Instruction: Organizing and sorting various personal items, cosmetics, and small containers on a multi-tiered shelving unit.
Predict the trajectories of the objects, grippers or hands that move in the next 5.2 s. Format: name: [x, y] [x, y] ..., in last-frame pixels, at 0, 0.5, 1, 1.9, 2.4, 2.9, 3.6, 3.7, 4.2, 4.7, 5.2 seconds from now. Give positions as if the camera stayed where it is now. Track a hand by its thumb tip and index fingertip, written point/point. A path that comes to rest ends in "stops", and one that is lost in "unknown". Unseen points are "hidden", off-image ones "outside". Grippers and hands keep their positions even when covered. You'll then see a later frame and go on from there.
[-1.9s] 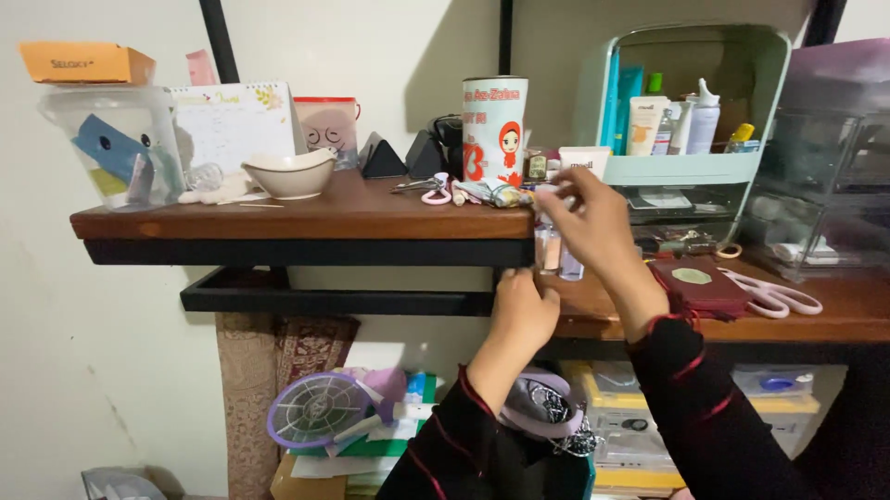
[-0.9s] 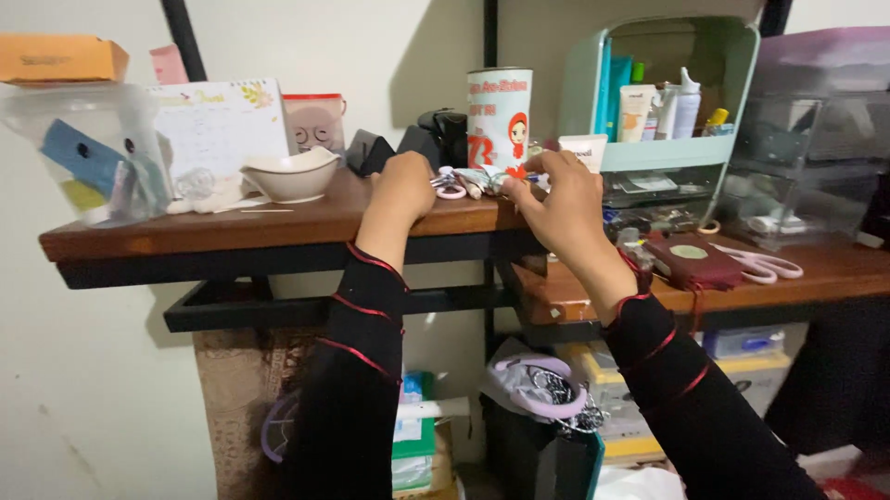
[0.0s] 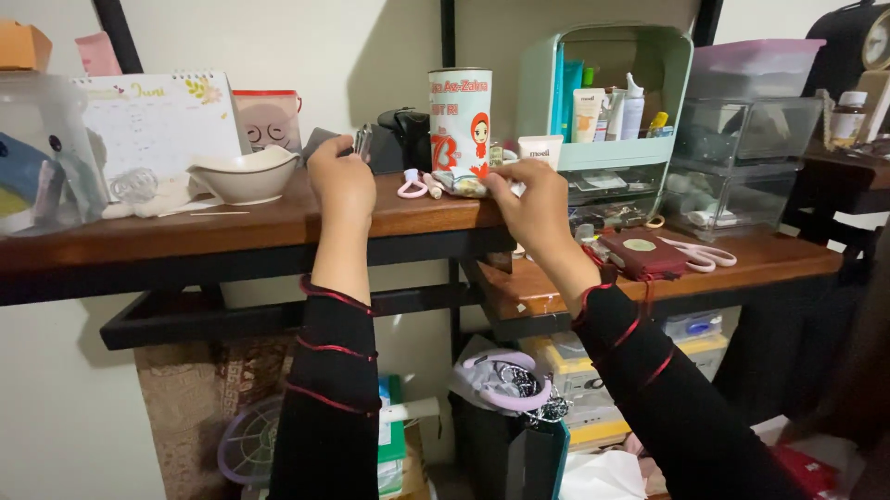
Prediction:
metal nail clipper: [362, 142] [437, 145] [791, 147] outside outside stops
large pink-handled scissors: [701, 254] [701, 254] [701, 254] [701, 254] [701, 254] [691, 263] [739, 222] [694, 257] [597, 249] [543, 240] [573, 243]
left hand: [351, 156]/[350, 143] [448, 144]/[439, 130] [803, 147]/[800, 167] [799, 235]/[826, 213] [683, 201]/[690, 185] [578, 247]/[587, 242] [503, 277]/[512, 272] [496, 286]/[504, 282] [522, 283]/[527, 279] [533, 286]/[534, 279] [535, 284]/[534, 279]
right hand: [484, 180]/[488, 168] [471, 192]/[482, 144] [839, 178]/[849, 165] outside outside [735, 298]/[719, 262] [784, 231]/[787, 219] [755, 266]/[752, 243] [608, 253]/[621, 254] [548, 238]/[553, 245] [602, 252]/[594, 239]

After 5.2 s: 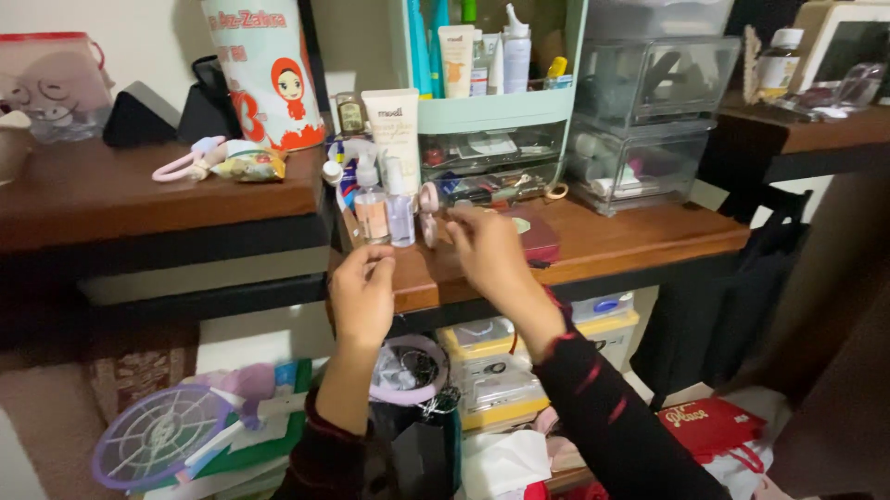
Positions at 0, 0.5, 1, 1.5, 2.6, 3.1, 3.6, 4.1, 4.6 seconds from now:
maroon zippered case with red ribbon: [530, 233] [530, 233] [530, 233] [543, 233] [566, 206] stops
small clear bottle with white cap: [461, 223] [461, 223] [461, 223] [461, 223] [461, 223] [459, 230] [489, 248] [476, 211] [460, 222]
left hand: [388, 259]/[391, 252] [404, 248]/[407, 244] [403, 249]/[406, 244] [397, 248]/[402, 242] [402, 255]/[408, 250] [404, 253]/[411, 247] [405, 254]/[412, 248] [410, 255]/[416, 250] [409, 247]/[414, 243]
right hand: [452, 223]/[449, 209] [517, 203]/[504, 186] [509, 195]/[503, 187] [541, 261]/[543, 221] [480, 208]/[473, 200] [450, 207]/[455, 205] [493, 255]/[488, 243] [474, 216]/[466, 178] [448, 234]/[454, 215]

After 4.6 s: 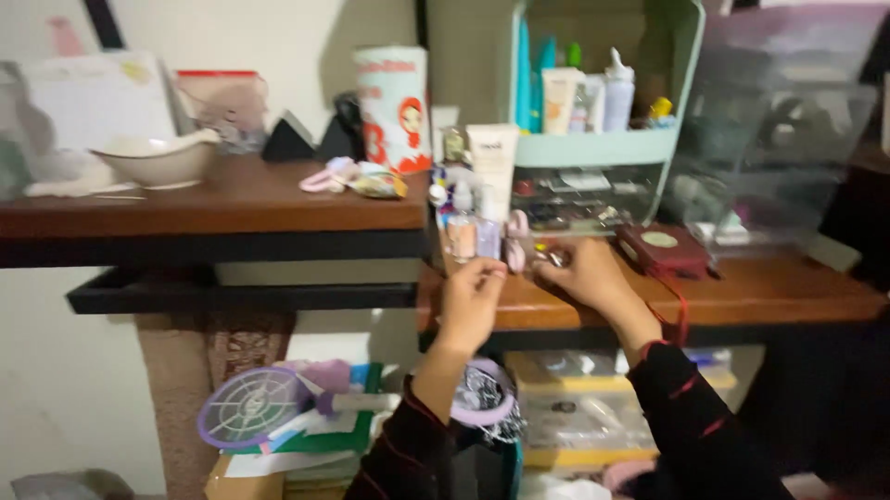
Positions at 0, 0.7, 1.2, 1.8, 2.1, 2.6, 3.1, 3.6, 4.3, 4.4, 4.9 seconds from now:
small clear bottle with white cap: [551, 257] hidden hidden hidden [521, 269] stops
cream square bowl: [159, 161] [159, 161] [159, 161] [159, 161] [159, 161] [201, 157] [188, 182] [201, 290] [288, 324] [321, 330] [354, 311]
left hand: [501, 273]/[505, 271] [263, 224]/[274, 223] [345, 178]/[357, 174] [342, 174]/[351, 180] [347, 170]/[354, 178] [148, 168]/[144, 150] [91, 219]/[112, 199] [87, 384]/[83, 361] [183, 358]/[241, 335] [218, 347]/[275, 331] [253, 318]/[308, 310]
right hand: [538, 266]/[546, 250] [345, 216]/[337, 188] [364, 182]/[361, 163] [326, 186]/[328, 167] [319, 186]/[321, 170] [322, 179]/[319, 159] [236, 204]/[233, 180] [189, 360]/[172, 340] [280, 272]/[282, 242] [321, 179]/[319, 148] [382, 180]/[382, 163]

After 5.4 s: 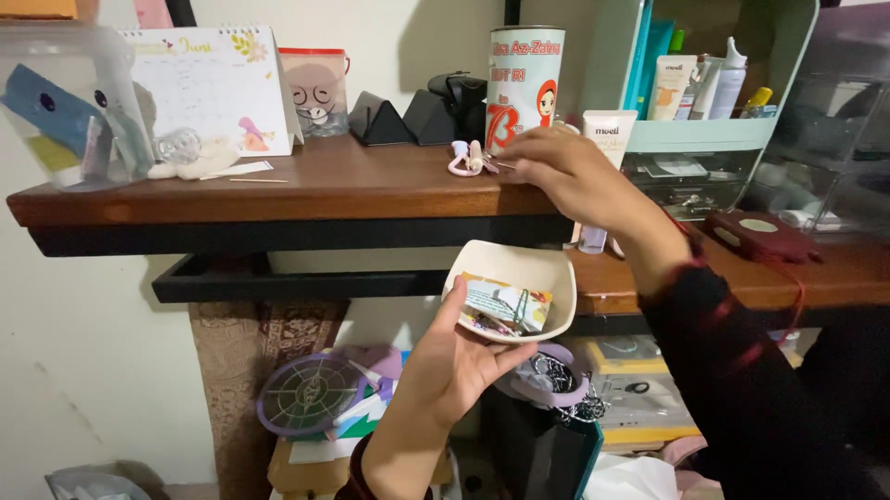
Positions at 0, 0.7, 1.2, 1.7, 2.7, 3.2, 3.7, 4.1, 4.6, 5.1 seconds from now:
small clear bottle with white cap: [651, 252] [651, 252] [651, 252] [651, 252] [651, 252] [651, 252] [651, 252] [651, 252] [668, 332] [683, 332]
cream square bowl: [510, 290] [516, 285] [506, 286] [507, 285] [523, 298] [622, 358] [696, 393] [675, 377] [649, 382] [654, 393]
yellow and white packet with rubber band: [503, 304] [512, 298] [502, 300] [502, 299] [534, 309] [653, 377] [730, 412] [714, 391] [701, 393] [705, 412]
small yellow and red hair clips: hidden hidden hidden hidden hidden [653, 233] [691, 262] [726, 289] [727, 326] [727, 366]
left hand: [458, 281]/[501, 277] [467, 272]/[508, 272] [456, 274]/[497, 276] [458, 275]/[498, 275] [487, 283]/[527, 286] [591, 341]/[622, 341] [674, 382]/[700, 390] [662, 371]/[683, 373] [658, 372]/[682, 372] [657, 388]/[676, 387]
right hand: [517, 163]/[505, 151] [507, 149]/[484, 147] [492, 151]/[477, 138] [499, 154]/[492, 148] [562, 198]/[549, 191] [671, 240]/[661, 229] [680, 260]/[668, 248] [738, 299]/[723, 286] [704, 374]/[713, 363] [720, 394]/[685, 384]

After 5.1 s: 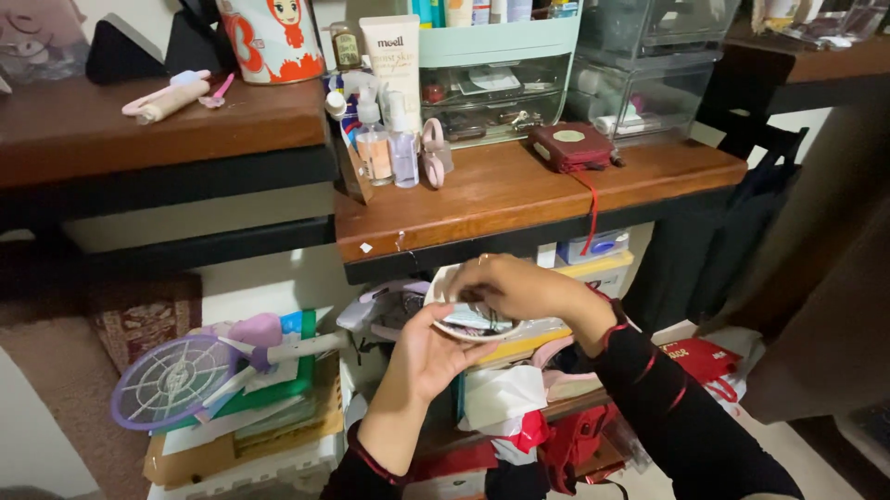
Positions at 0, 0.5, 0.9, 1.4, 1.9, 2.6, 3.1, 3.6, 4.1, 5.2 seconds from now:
small clear bottle with white cap: [466, 247] [473, 244] [445, 177] stops
cream square bowl: [470, 308] [482, 312] [462, 297] [496, 255] [660, 150] [503, 150] [532, 145] stops
yellow and white packet with rubber band: [473, 318] [478, 332] [464, 321] [503, 273] [674, 146] [507, 149] [454, 150] [365, 153] stops
small pink scissors with lavender cap: [161, 94] [161, 94] [161, 94] [161, 94] [161, 94] [161, 94] [161, 94] [183, 92] [226, 77] [220, 75]
small yellow and red hair clips: [497, 272] [494, 313] [478, 297] [502, 252] hidden hidden hidden hidden hidden hidden
left hand: [447, 305]/[472, 299] [443, 314]/[481, 310] [427, 307]/[460, 296] [479, 266]/[500, 253] [536, 284]/[546, 266] [436, 289]/[460, 279] [260, 241]/[292, 220] [47, 249]/[79, 233] [14, 277]/[47, 265] outside
right hand: [485, 299]/[454, 297] [466, 255]/[465, 239] [439, 167]/[458, 171] [537, 310]/[527, 284] [706, 170]/[698, 151] [538, 162]/[533, 147] [352, 138]/[336, 116] [169, 86]/[228, 105] [243, 84]/[271, 83] outside

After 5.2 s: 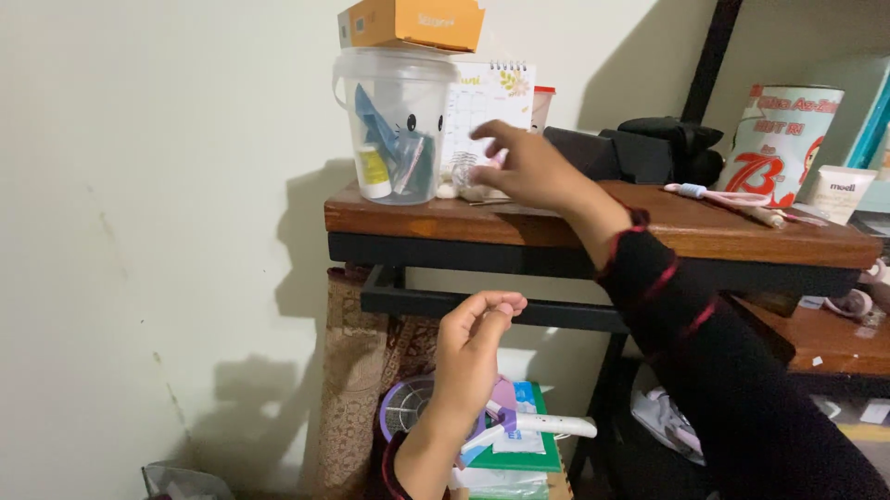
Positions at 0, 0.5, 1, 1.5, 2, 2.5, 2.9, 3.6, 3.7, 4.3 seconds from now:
clear plastic tub with blue contents: [396, 128] [396, 128] [388, 119] [391, 122] [390, 119] [402, 110] [514, 115] stops
orange cardboard box: [412, 24] [412, 24] [412, 24] [412, 24] [414, 3] outside outside stops
tin can with red cartoon girl: [777, 146] [777, 146] [777, 146] [777, 146] [777, 146] [777, 146] [777, 146] [675, 91] [636, 84] [559, 9]
white bundle with clear round piece: [470, 181] [463, 146] [443, 173] [455, 173] [455, 173] [455, 173] [455, 173] hidden hidden hidden
left hand: [506, 307]/[522, 300] [411, 238]/[374, 206] [413, 168]/[333, 115] [424, 165]/[322, 108] [416, 168]/[326, 105] [424, 166]/[326, 102] [442, 144]/[394, 106] [490, 142]/[499, 138] [486, 140]/[495, 139] [547, 169]/[546, 157]
right hand: [473, 175]/[472, 139] [472, 144]/[461, 123] [439, 170]/[440, 136] [402, 48]/outside [417, 30]/outside [408, 50]/outside [746, 100]/[788, 61] [654, 73]/outside [619, 61]/outside outside

